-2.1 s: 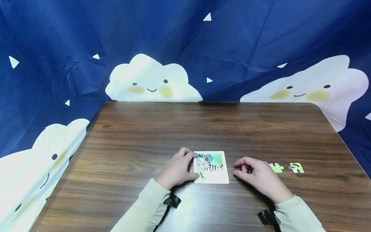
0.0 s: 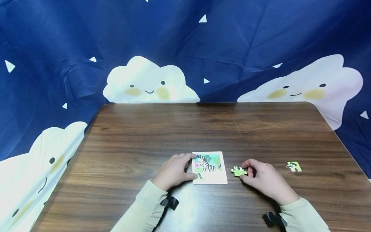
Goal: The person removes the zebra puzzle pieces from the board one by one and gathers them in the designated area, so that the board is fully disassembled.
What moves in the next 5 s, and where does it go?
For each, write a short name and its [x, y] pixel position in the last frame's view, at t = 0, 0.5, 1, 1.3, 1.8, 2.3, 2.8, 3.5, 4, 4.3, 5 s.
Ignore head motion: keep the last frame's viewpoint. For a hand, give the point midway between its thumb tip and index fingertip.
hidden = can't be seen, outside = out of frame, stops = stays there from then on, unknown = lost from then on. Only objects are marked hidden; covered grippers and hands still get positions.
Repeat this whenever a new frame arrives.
green puzzle piece with zebra legs: [239, 171] [216, 174] [209, 175] stops
green corner puzzle piece with zebra stripes: [294, 166] [294, 166] [294, 166] [294, 166] [294, 166] [294, 166] [294, 166] [294, 167] [294, 171] [283, 172] [234, 174]
right hand: [245, 173] [224, 175] [216, 176] [216, 176] [217, 176] [217, 176] [243, 171] [297, 168] [300, 170] [291, 171] [242, 172]

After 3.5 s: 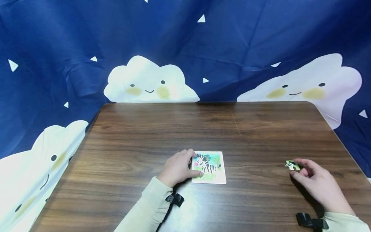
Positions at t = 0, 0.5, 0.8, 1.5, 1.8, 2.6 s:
green corner puzzle piece with zebra stripes: [292, 166] [293, 170] [282, 170] [232, 173] [219, 174] [221, 173]
right hand: [295, 166] [298, 169] [289, 170] [241, 170] [229, 171] [227, 171]

